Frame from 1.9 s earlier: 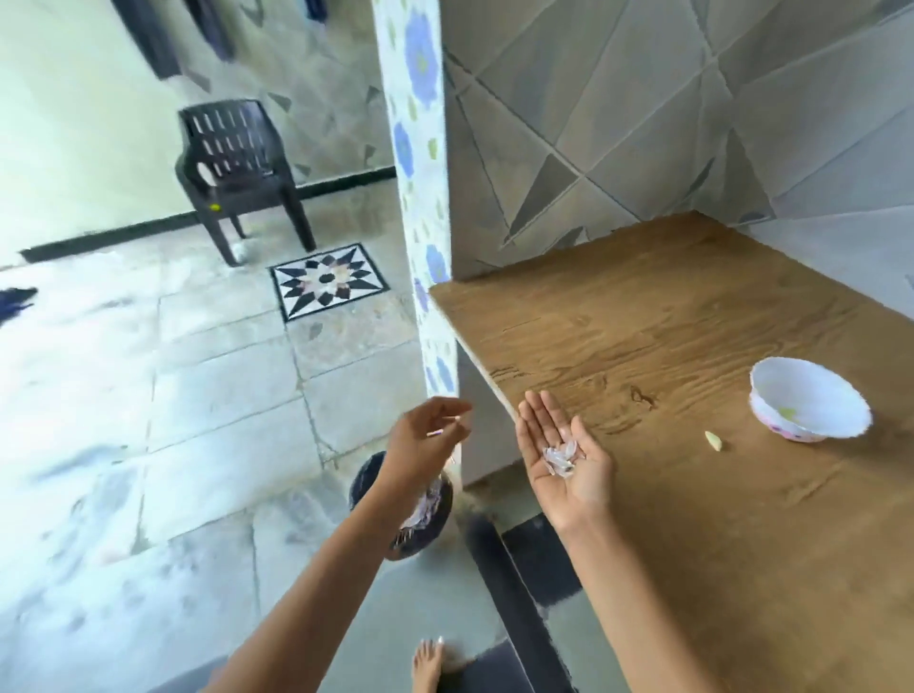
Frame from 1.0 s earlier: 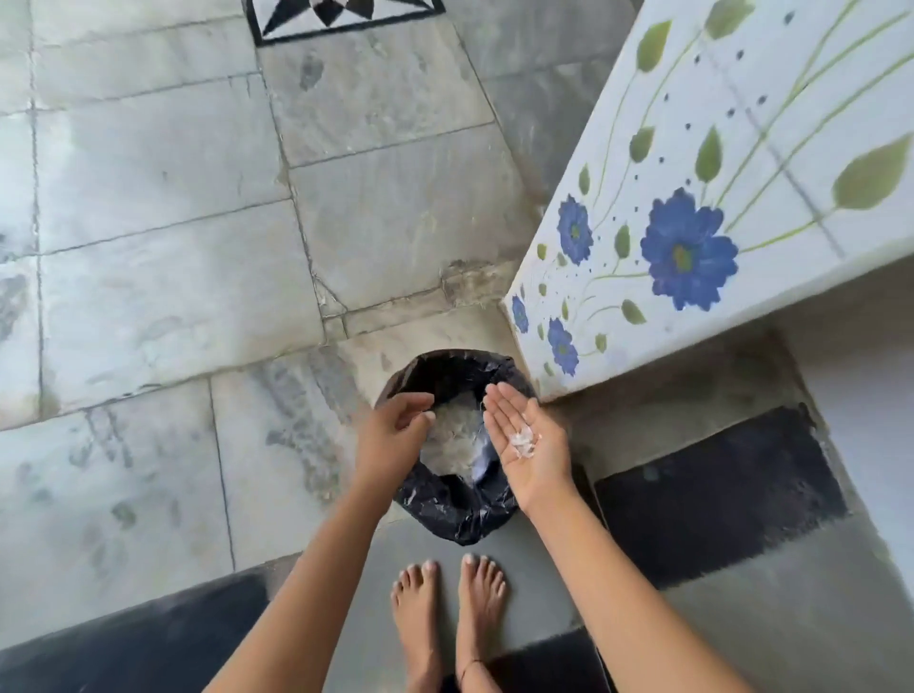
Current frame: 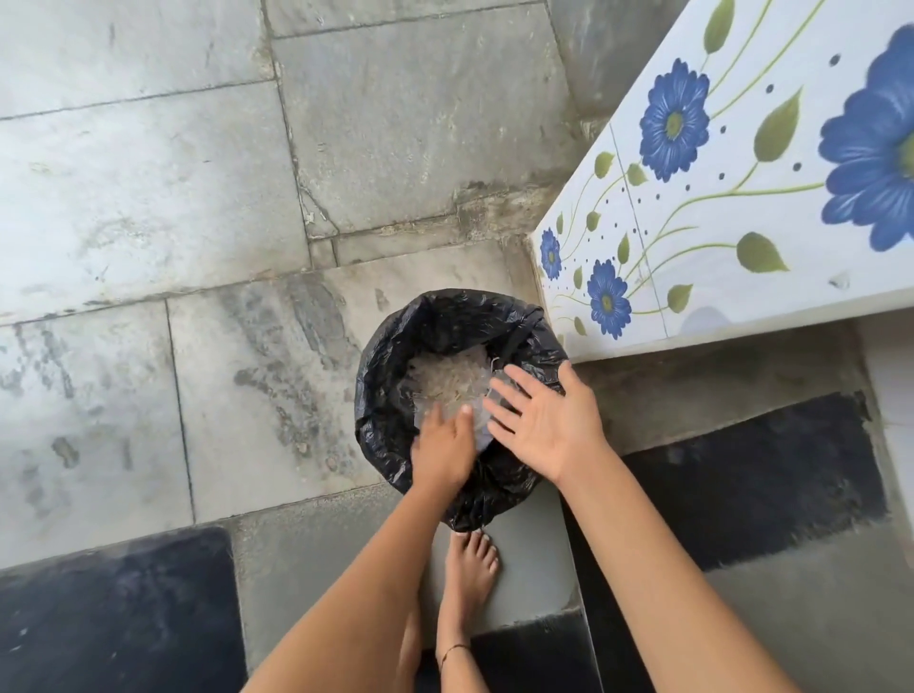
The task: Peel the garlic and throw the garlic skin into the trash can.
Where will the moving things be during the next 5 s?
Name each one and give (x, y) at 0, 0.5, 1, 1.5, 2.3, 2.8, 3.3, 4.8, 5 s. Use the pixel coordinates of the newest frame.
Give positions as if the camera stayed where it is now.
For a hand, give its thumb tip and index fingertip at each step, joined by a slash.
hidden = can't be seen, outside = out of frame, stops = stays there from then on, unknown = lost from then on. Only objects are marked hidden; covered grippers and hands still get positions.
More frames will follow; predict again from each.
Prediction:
left hand: (470, 401)/(465, 393) (543, 470)/(505, 348) unknown
right hand: (552, 356)/(498, 367) (719, 493)/(727, 386) unknown

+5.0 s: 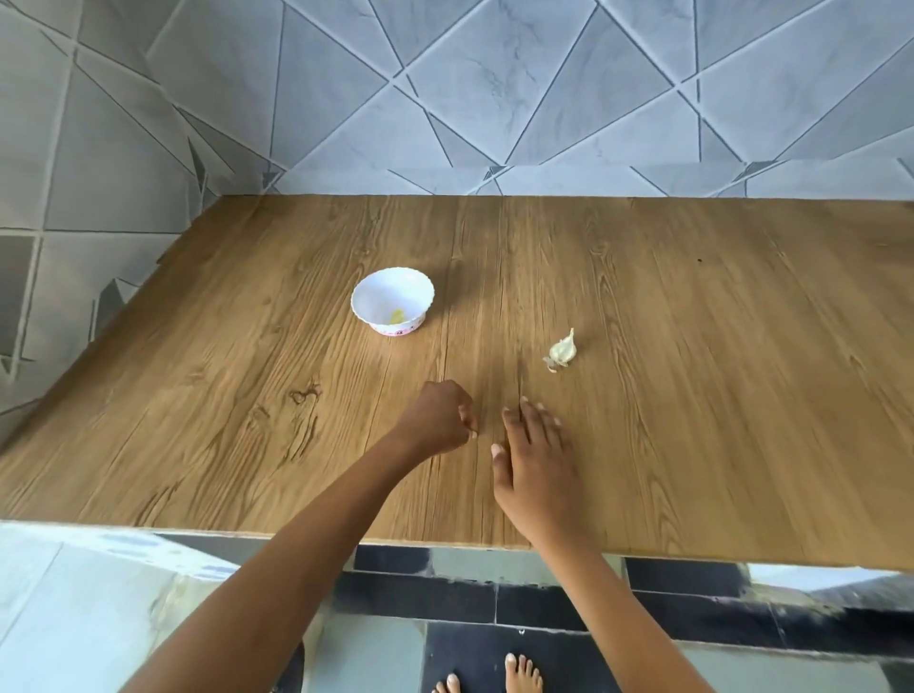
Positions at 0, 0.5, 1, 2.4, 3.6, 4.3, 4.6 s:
left hand: (463, 426)/(472, 427) (472, 431)/(474, 429) (466, 408)/(468, 414) (475, 415)/(477, 404) (463, 428)/(464, 414) (454, 418)/(457, 423) (454, 421)/(466, 418)
right hand: (500, 445)/(510, 419) (495, 440)/(493, 416) (478, 418)/(474, 415) stops

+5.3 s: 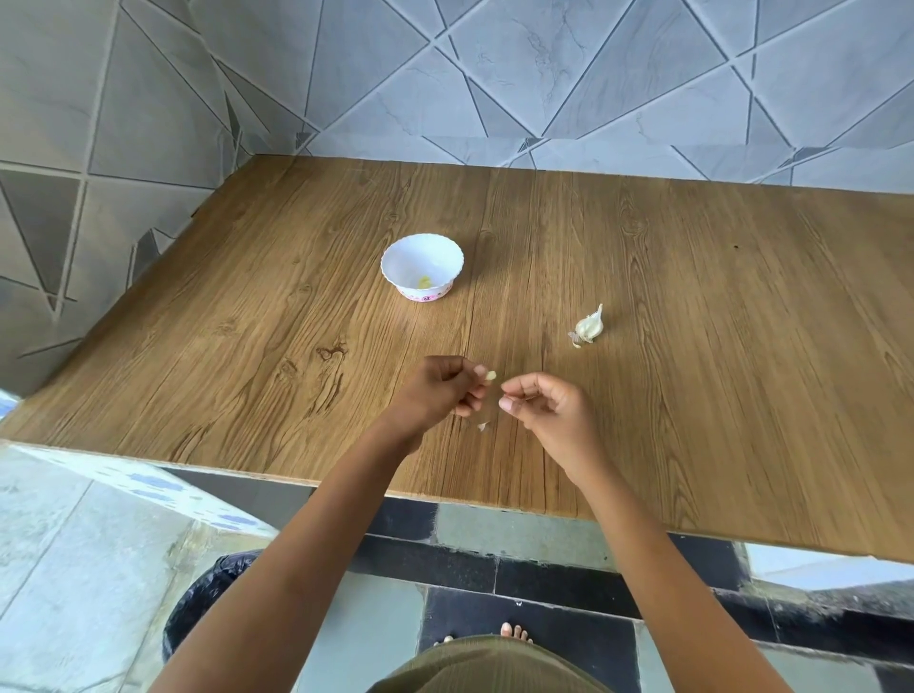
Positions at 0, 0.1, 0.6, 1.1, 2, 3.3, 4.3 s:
small garlic clove: (490, 376) (486, 376) (440, 356) (422, 344) stops
bits of garlic skin: (483, 426) (483, 426) (483, 426) (483, 426) hidden (452, 407) (430, 404)
left hand: (482, 370)/(489, 384) (478, 369)/(485, 381) (438, 355)/(435, 357) (411, 344)/(416, 339) (437, 389)/(447, 386) (452, 377)/(483, 377) (429, 373)/(459, 369)
right hand: (501, 401)/(500, 392) (497, 399)/(494, 393) (497, 392)/(489, 382) (498, 404)/(494, 383) (485, 399)/(486, 409) (475, 392)/(486, 392) (493, 386)/(492, 392)

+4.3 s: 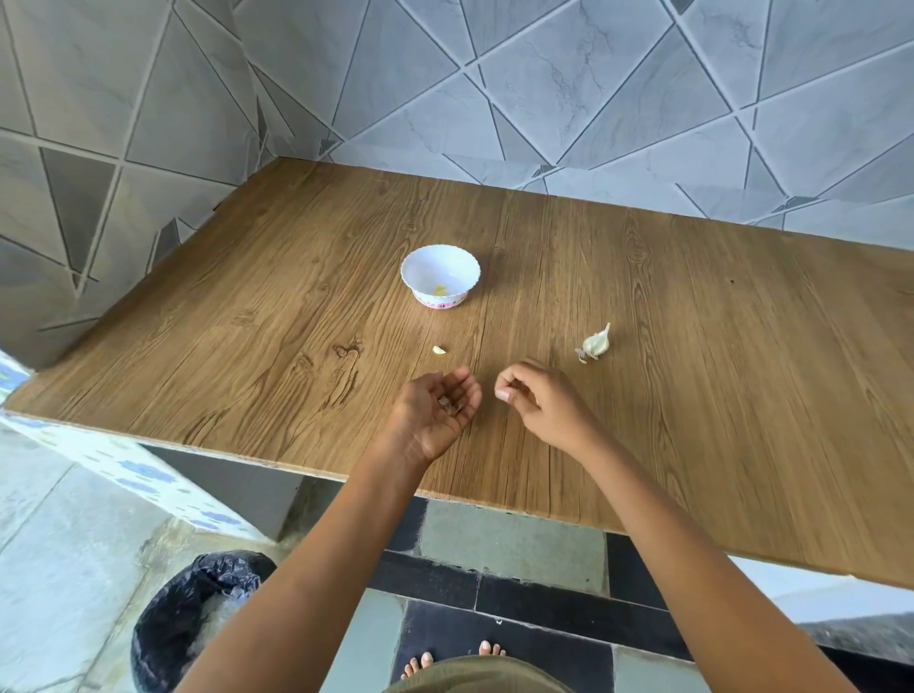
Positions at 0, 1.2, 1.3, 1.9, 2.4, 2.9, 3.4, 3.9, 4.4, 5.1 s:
bits of garlic skin: (446, 404) (428, 402) (435, 402) (432, 399) (197, 544) hidden hidden hidden hidden hidden
left hand: (445, 376)/(474, 374) (426, 374)/(454, 373) (434, 375)/(462, 375) (432, 373)/(459, 369) (195, 508)/(209, 490) (66, 630)/(76, 616) (165, 645)/(183, 624) (165, 659)/(187, 641) outside outside
right hand: (504, 392)/(503, 398) (491, 398)/(479, 399) (485, 385)/(479, 387) (484, 393)/(475, 367) (260, 485)/(239, 466) (114, 593)/(100, 586) (189, 618)/(183, 616) (188, 629)/(194, 608) (184, 645)/(187, 633) (44, 605)/(63, 565)

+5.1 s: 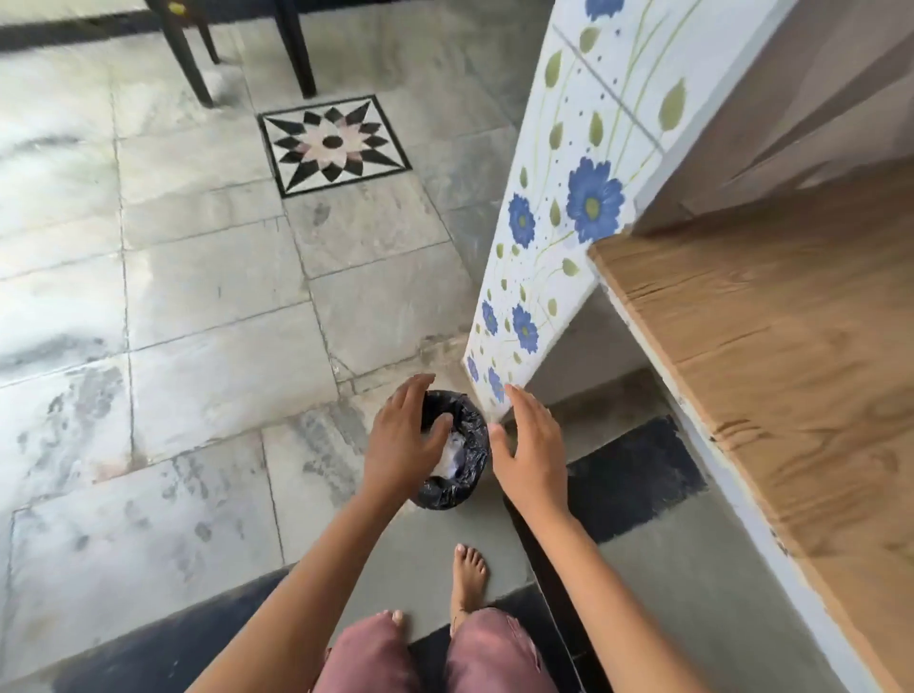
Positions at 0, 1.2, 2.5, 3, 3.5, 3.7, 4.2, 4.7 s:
left hand: (447, 411)/(433, 373) outside outside outside outside outside outside outside
right hand: (494, 419)/(505, 391) outside outside outside outside outside outside outside

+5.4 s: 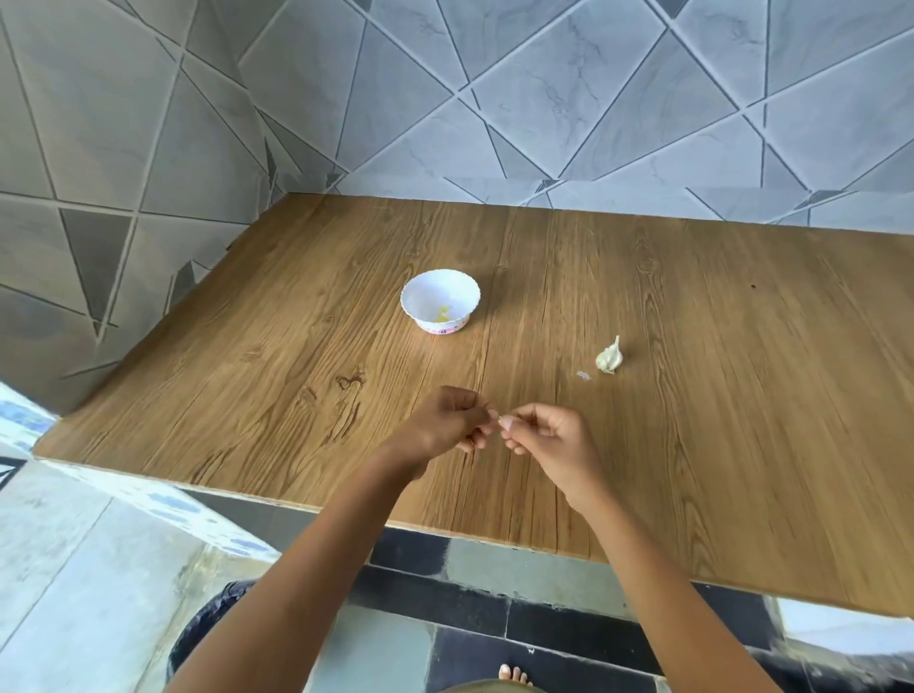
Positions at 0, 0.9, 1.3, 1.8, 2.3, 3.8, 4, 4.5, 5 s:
small garlic clove: (496, 420) (500, 416) (499, 420) (499, 421) (494, 425) (501, 418) (507, 421) (514, 414) (496, 407)
right hand: (501, 423)/(499, 428) (499, 415)/(493, 423) (498, 426)/(493, 424) (501, 430)/(500, 422) (498, 425)/(495, 426) (504, 419)/(500, 429) (509, 424)/(506, 426) (518, 418)/(511, 425) (505, 413)/(501, 425)

